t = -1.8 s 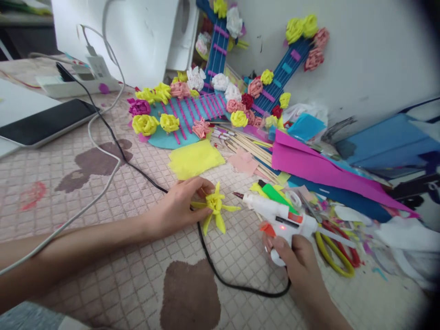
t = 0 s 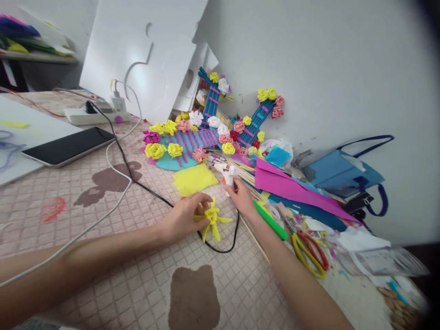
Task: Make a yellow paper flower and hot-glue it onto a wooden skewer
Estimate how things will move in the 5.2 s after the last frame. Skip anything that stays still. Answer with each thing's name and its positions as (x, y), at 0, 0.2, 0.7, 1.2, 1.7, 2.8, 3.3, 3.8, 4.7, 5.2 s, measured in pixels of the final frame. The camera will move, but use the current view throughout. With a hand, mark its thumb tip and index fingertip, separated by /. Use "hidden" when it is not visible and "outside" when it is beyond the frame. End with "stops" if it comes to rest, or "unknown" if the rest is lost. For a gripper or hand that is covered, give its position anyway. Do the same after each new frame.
yellow paper flower: (212, 216) (212, 215) (212, 217) (212, 216) (212, 215) (220, 220) (218, 215) (221, 214) stops
wooden skewer: (254, 240) (254, 240) (254, 240) (254, 240) (254, 240) (260, 250) (265, 229) (234, 227) (227, 227) hidden
left hand: (207, 220)/(213, 205) (207, 220)/(213, 205) (207, 220)/(213, 205) (208, 221)/(213, 204) (207, 219)/(212, 204) (218, 235)/(214, 223) (216, 237)/(207, 237) (200, 224)/(209, 224) (220, 232)/(221, 233) (222, 230)/(218, 233)
right hand: (228, 185)/(227, 183) (228, 185)/(227, 179) (234, 203)/(237, 187) (218, 221)/(222, 200) (217, 222)/(219, 202) (254, 228)/(256, 230) (269, 234)/(268, 238) (240, 233)/(235, 233) (233, 233)/(228, 234) (230, 234)/(226, 236)

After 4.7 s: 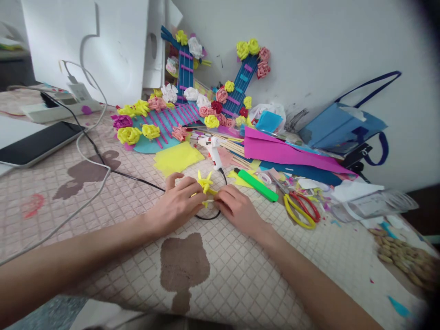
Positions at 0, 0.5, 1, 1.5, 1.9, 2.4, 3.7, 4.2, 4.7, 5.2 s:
right hand: (217, 202)/(214, 204) (215, 204)/(212, 206) (209, 207)/(209, 207) (209, 207)/(208, 206) (209, 205)/(208, 206) (210, 206)/(209, 207) (209, 203)/(207, 206) (209, 203)/(206, 204) stops

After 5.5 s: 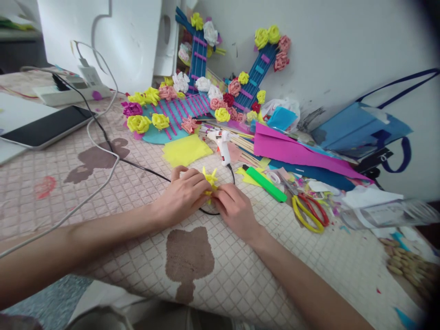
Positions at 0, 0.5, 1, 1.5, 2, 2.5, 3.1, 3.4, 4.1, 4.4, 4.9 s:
yellow paper flower: (210, 182) (210, 183) (211, 184) (211, 186) (210, 186) (212, 188) (211, 190) (212, 190) (214, 189) (214, 188) (214, 192)
wooden skewer: hidden hidden hidden hidden hidden (230, 199) (230, 198) (231, 198) (234, 199) (233, 199) (238, 206)
right hand: (215, 198)/(211, 197) (215, 198)/(210, 195) (216, 198)/(210, 197) (215, 197)/(211, 198) (215, 198)/(213, 198) (211, 204)/(213, 211) (214, 199)/(213, 201) (215, 198)/(216, 202) (215, 198)/(216, 200) (215, 197)/(215, 202) (240, 206)/(239, 209)

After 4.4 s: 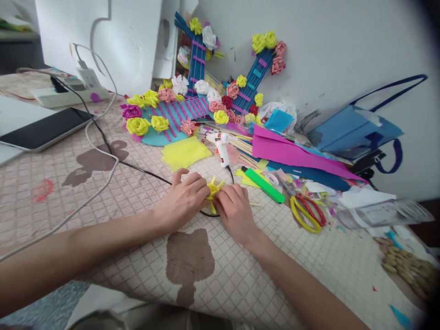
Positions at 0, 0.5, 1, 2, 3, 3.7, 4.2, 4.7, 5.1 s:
white hot glue gun: (221, 145) (221, 145) (221, 145) (229, 142) (253, 203) (263, 196) (248, 203) (243, 198) (240, 198)
wooden skewer: (232, 202) (237, 208) (262, 205) (246, 188) stops
left hand: (210, 197)/(205, 200) (207, 197)/(204, 202) (207, 194)/(203, 199) (200, 192)/(199, 195) (202, 196)/(200, 198) (203, 194)/(200, 199) (203, 196)/(200, 200) (200, 193)/(201, 199) (202, 196)/(200, 199)
right hand: (215, 199)/(215, 204) (239, 208)/(239, 211) (265, 210)/(263, 207) (223, 152)/(225, 156) (246, 218)/(245, 217) (256, 210)/(259, 219) (245, 218)/(238, 209) (241, 214)/(234, 207) (239, 214)/(232, 204)

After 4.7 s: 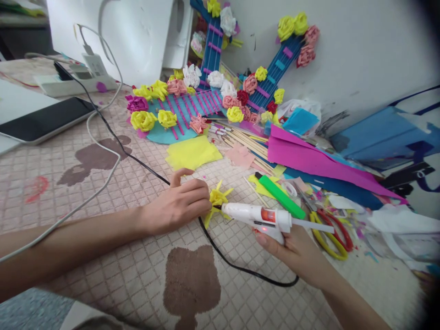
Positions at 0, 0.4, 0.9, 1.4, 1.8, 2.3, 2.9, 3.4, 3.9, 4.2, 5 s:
yellow paper flower: (217, 199) (216, 199) (217, 199) (216, 199) (217, 200) (215, 198) (216, 196) (201, 176) (197, 171) (202, 175) (248, 218)
white hot glue gun: (263, 219) (259, 218) (258, 219) (262, 221) (266, 224) (267, 225) (276, 221) (262, 183) (234, 147) (237, 148) (239, 150)
wooden skewer: (263, 202) (263, 202) (263, 202) (263, 202) (263, 202) (263, 202) (263, 202) hidden hidden hidden (280, 217)
left hand: (208, 204)/(209, 210) (211, 207)/(208, 210) (212, 207)/(209, 211) (212, 207)/(208, 210) (210, 207)/(211, 202) (210, 206)/(220, 186) (210, 202)/(217, 183) (197, 181)/(202, 158) (192, 176)/(195, 151) (195, 180)/(199, 155) (238, 222)/(254, 196)
right hand: (257, 234)/(248, 223) (254, 234)/(244, 218) (253, 236)/(247, 225) (256, 236)/(248, 229) (259, 239)/(251, 225) (259, 239)/(254, 236) (265, 234)/(262, 235) (255, 192)/(254, 189) (228, 153)/(230, 152) (239, 158)/(241, 152) (280, 205)/(280, 204)

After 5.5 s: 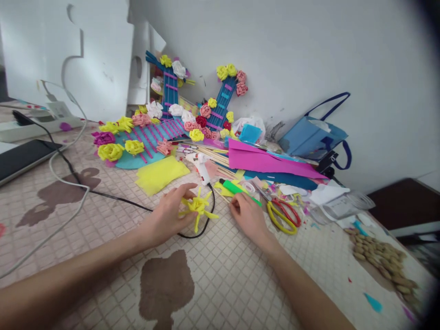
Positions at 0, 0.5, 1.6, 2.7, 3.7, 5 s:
yellow paper flower: (199, 206) (197, 205) (196, 202) (196, 201) (183, 180) (226, 226)
wooden skewer: (232, 206) (235, 205) (241, 209) (241, 209) (222, 216) (254, 201)
left hand: (193, 212)/(197, 188) (192, 210)/(195, 187) (192, 207)/(193, 185) (193, 204)/(192, 182) (182, 187)/(178, 167) (221, 233)/(227, 210)

